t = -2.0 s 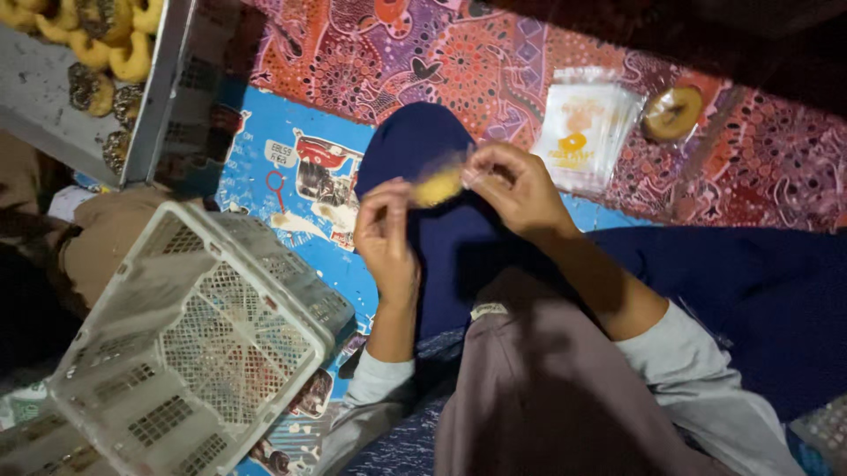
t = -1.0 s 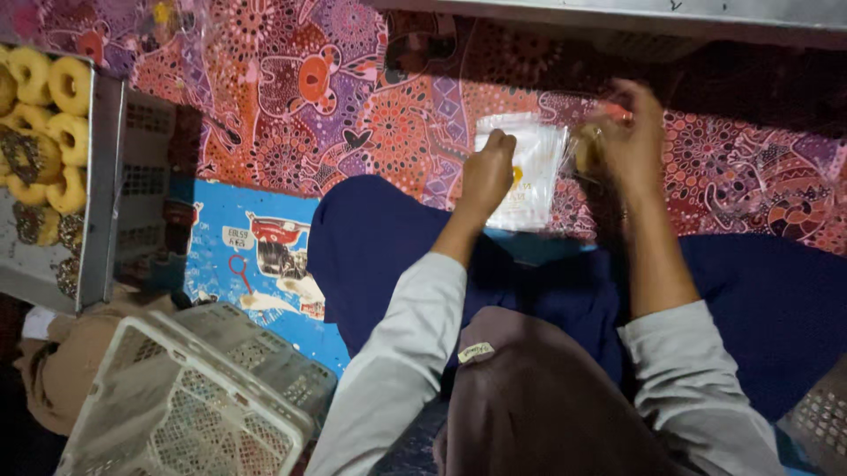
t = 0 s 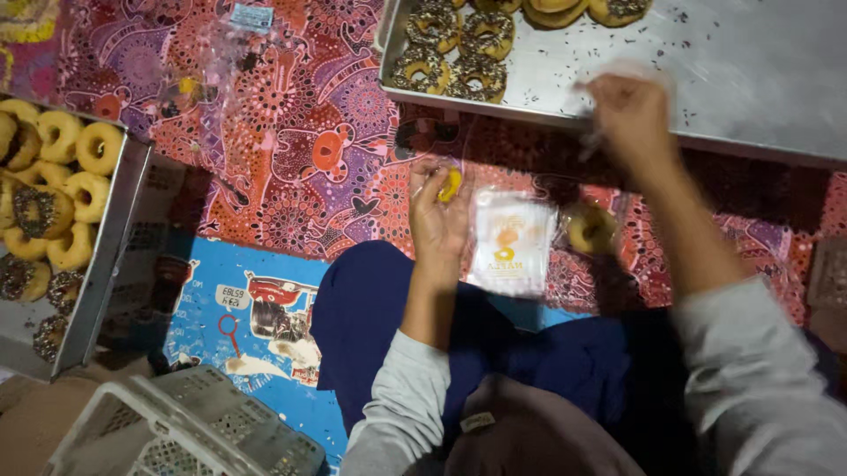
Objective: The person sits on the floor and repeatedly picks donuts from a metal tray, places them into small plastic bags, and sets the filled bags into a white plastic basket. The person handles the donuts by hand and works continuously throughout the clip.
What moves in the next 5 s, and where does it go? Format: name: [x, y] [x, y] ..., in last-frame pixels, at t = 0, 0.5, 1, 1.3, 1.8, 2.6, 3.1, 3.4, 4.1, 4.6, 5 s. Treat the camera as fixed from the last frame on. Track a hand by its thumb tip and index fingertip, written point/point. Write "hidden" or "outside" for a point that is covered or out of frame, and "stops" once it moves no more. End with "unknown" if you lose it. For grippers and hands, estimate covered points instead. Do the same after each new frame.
bagged yellow donut: [590, 230] [590, 230] [590, 230] [590, 230] [590, 230] [590, 230] [590, 230] [590, 230] [590, 230] [600, 226] [607, 241]
bagged yellow donut: hidden hidden hidden hidden hidden hidden hidden hidden hidden [598, 234] [603, 251]
chocolate sprinkle donut: [618, 8] [588, 83] [484, 221] [450, 298] [433, 417] [414, 373] [413, 352] [402, 350] [566, 266] [609, 216] [625, 232]
clear printed plastic bag: [447, 188] [430, 186] [471, 202] [446, 281] [436, 383] [412, 349] [406, 327] [403, 334] [562, 262] [603, 215] [616, 229]
left hand: [443, 168]/[434, 162] [395, 175]/[415, 169] [447, 202]/[485, 180] [494, 340]/[471, 308] [411, 355]/[417, 337] [387, 341]/[393, 320] [360, 323]/[379, 314] [362, 347]/[378, 336] [537, 274]/[525, 266] [614, 199]/[592, 192] [595, 216]/[587, 216]
right hand: [591, 88]/[582, 94] [582, 113]/[606, 60] [471, 238]/[493, 189] [476, 297]/[465, 253] [433, 393]/[430, 378] [448, 341]/[438, 322] [423, 313]/[422, 309] [422, 316]/[424, 319] [568, 259]/[566, 249] [610, 192]/[636, 179] [624, 227]/[608, 210]

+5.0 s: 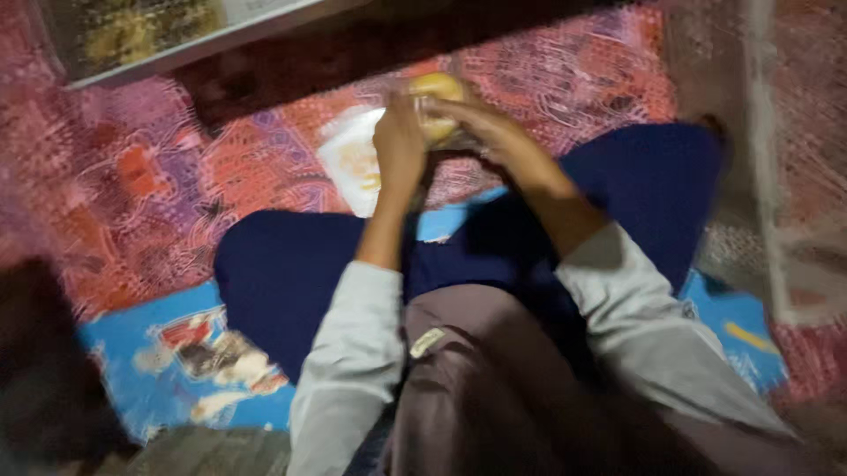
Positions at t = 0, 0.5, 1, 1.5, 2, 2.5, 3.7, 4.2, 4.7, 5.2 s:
bagged yellow donut: [437, 112] outside hidden hidden hidden hidden hidden hidden hidden hidden
bagged yellow donut: [438, 126] [843, 231] hidden hidden hidden hidden hidden hidden hidden hidden
chocolate sprinkle donut: [435, 95] outside hidden hidden hidden hidden hidden hidden hidden hidden
clear printed plastic bag: [435, 95] outside hidden hidden hidden hidden hidden hidden hidden hidden
chocolate sprinkle donut: [211, 101] [211, 101] [211, 101] [211, 101] [211, 101] [211, 101] [211, 101] [247, 146] [266, 192] [294, 335]
clear printed plastic bag: hidden hidden hidden hidden [366, 174] [377, 171] [235, 195] [231, 185] [239, 188] [291, 326]
large metal donut tray: [199, 24] [199, 24] outside outside outside stops
left hand: [410, 92]/[412, 95] [253, 131]/[229, 116] outside [276, 87]/[283, 98] [336, 136]/[315, 129] [362, 161]/[358, 149] [197, 194]/[195, 186] [193, 200]/[189, 181] [254, 183]/[280, 127] [275, 329]/[275, 315]
right hand: [424, 91]/[417, 79] [814, 217]/[846, 198] [698, 21]/[673, 13] outside [464, 62]/[461, 103] [372, 155]/[382, 114] [265, 74]/[197, 33] [297, 176]/[236, 96] [269, 226]/[223, 176] [309, 316]/[299, 291]

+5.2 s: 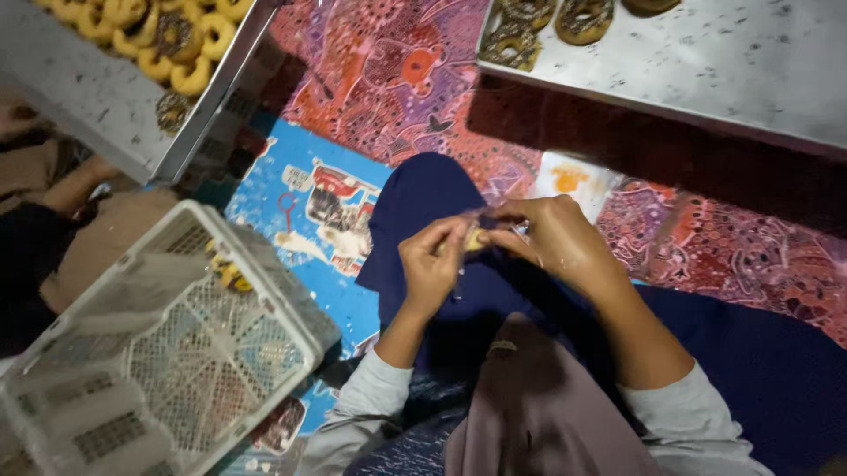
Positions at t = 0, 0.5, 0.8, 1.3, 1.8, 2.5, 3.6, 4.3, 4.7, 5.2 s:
chocolate sprinkle donut: [474, 238] [455, 251] [444, 240] [450, 280] [463, 242] [482, 208] hidden [694, 217] stops
clear printed plastic bag: [474, 231] [454, 246] [442, 222] [452, 263] [464, 232] [482, 209] hidden [691, 218] stops
clear printed plastic bag: hidden hidden hidden hidden hidden hidden [559, 194] [562, 201] [562, 202] [565, 167]
left hand: [465, 223]/[471, 215] [450, 225]/[453, 214] [429, 214]/[433, 198] [418, 237]/[430, 237] [417, 220]/[429, 226] [451, 242]/[449, 244] [545, 218]/[532, 197] [532, 167]/[531, 155] [551, 176]/[551, 178] [540, 150]/[541, 123]
right hand: [498, 235]/[499, 215] [461, 229]/[450, 203] [481, 224]/[480, 191] [469, 235]/[452, 232] [474, 201]/[467, 215] [491, 230]/[509, 204] [669, 204]/[693, 178] [555, 206]/[567, 222] [562, 213]/[573, 226] [584, 183]/[598, 155]

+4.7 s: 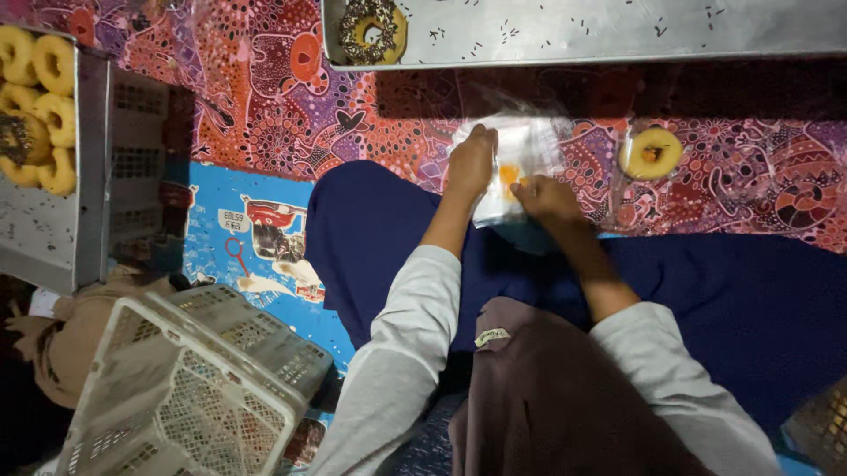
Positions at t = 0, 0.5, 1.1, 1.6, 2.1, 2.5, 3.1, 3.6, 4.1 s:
chocolate sprinkle donut: outside outside outside [444, 137] [425, 135] [378, 272] [376, 266] [389, 261] [388, 279]
clear printed plastic bag: [511, 165] [484, 154] [384, 131] [377, 116] [395, 135] [365, 272] [363, 263] [384, 251] [376, 270]
left hand: [492, 139]/[492, 141] [458, 133]/[448, 102] [364, 101]/[355, 94] [341, 108]/[359, 90] [463, 204]/[407, 155] [362, 241]/[372, 231] [355, 250]/[360, 231] [337, 235]/[369, 222] [351, 275]/[362, 283]
right hand: [512, 179]/[531, 185] [507, 170]/[513, 134] [460, 28]/[485, 8] [457, 163]/[457, 96] [433, 159]/[440, 93] [398, 256]/[388, 234] [420, 189]/[417, 159] [416, 225]/[392, 224] [406, 240]/[422, 250]

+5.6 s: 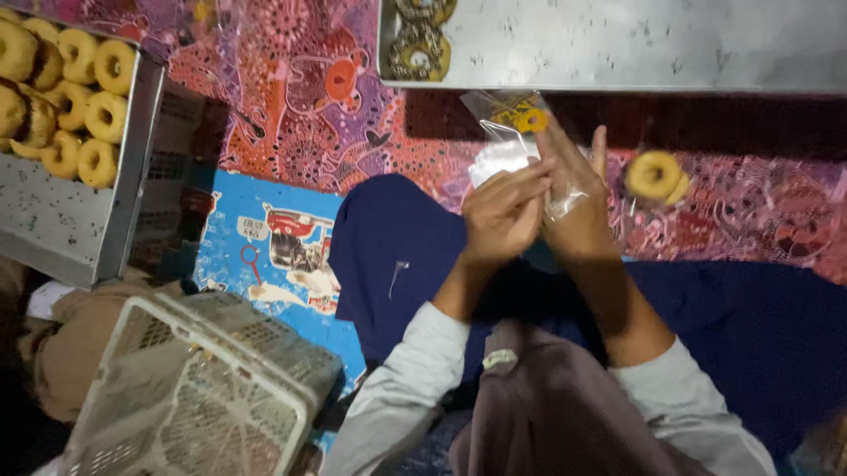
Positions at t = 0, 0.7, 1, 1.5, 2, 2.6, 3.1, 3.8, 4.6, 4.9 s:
chocolate sprinkle donut: hidden outside [501, 129] [460, 143] [424, 204] [404, 289] [415, 289] [421, 281] [375, 268] [405, 284]
clear printed plastic bag: [527, 139] [430, 125] [435, 124] [455, 122] [430, 188] [417, 274] [412, 264] [427, 269] [384, 246] [406, 266]
left hand: [534, 189]/[535, 171] [399, 111]/[402, 99] [400, 105]/[406, 87] [506, 181]/[480, 146] [497, 264]/[480, 225] [400, 266]/[404, 246] [396, 255]/[391, 244] [417, 251]/[420, 239] [388, 257]/[355, 238] [372, 263]/[387, 262]
right hand: [529, 173]/[537, 127] outside [512, 153]/[527, 81] [481, 166]/[489, 108] [463, 212]/[450, 163] [437, 262]/[421, 225] [425, 297]/[437, 275] [430, 234]/[415, 205] [426, 258]/[422, 258] [433, 254]/[424, 253]

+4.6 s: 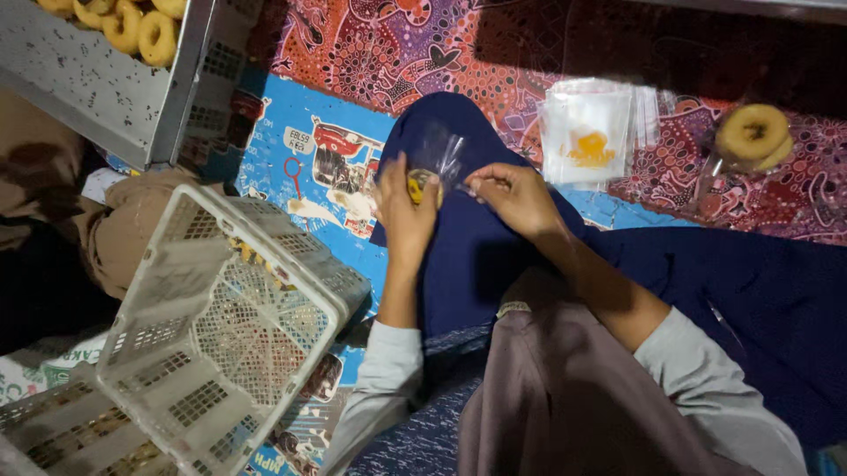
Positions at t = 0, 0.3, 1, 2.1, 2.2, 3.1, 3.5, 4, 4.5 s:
chocolate sprinkle donut: [766, 149] [766, 149] [766, 149] [751, 150] [742, 148] hidden hidden hidden hidden
clear printed plastic bag: [754, 159] [754, 159] [754, 159] [742, 154] [735, 152] hidden hidden hidden hidden
chocolate sprinkle donut: [752, 132] [752, 132] [752, 132] outside outside hidden hidden hidden hidden
clear printed plastic bag: [749, 134] [749, 134] [749, 134] outside outside hidden hidden hidden hidden
chocolate sprinkle donut: [422, 188] [451, 209] [472, 174] outside outside hidden hidden hidden hidden
clear printed plastic bag: [433, 169] [452, 193] [474, 175] outside outside hidden hidden hidden hidden
left hand: [435, 181]/[404, 157] [419, 183]/[432, 187] [446, 176]/[443, 196] [738, 161]/[750, 114] [731, 163]/[735, 128] [666, 169]/[672, 151] [574, 111]/[577, 99] [633, 130]/[651, 118] [617, 63]/[622, 16]
right hand: [474, 188]/[468, 188] [483, 184]/[472, 184] [507, 185]/[504, 189] outside outside unknown

